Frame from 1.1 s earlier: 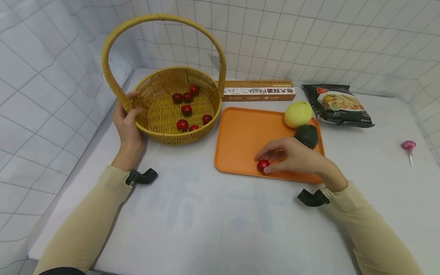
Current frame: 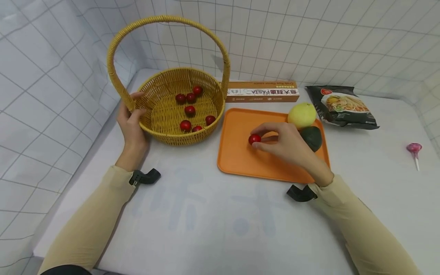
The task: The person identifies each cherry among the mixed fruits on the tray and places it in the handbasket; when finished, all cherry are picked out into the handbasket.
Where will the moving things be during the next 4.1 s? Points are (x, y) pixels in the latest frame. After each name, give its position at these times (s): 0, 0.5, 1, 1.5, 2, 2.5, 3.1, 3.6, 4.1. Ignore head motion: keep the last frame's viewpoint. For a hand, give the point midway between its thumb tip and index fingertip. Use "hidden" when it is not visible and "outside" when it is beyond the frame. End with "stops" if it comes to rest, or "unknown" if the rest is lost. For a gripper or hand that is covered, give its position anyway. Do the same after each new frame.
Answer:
red cherry: (255, 139) (220, 116) (190, 111) (156, 117) stops
yellow wicker handbasket: (179, 106) (179, 107) (180, 106) (179, 106) (180, 105) (180, 106) (180, 106) (177, 104) (174, 93)
left hand: (136, 101) (136, 101) (136, 102) (135, 101) (135, 101) (135, 101) (135, 101) (133, 95) (133, 85)
right hand: (245, 140) (214, 116) (184, 111) (177, 107) (198, 115) (233, 130) (284, 148) (334, 139) (355, 138)

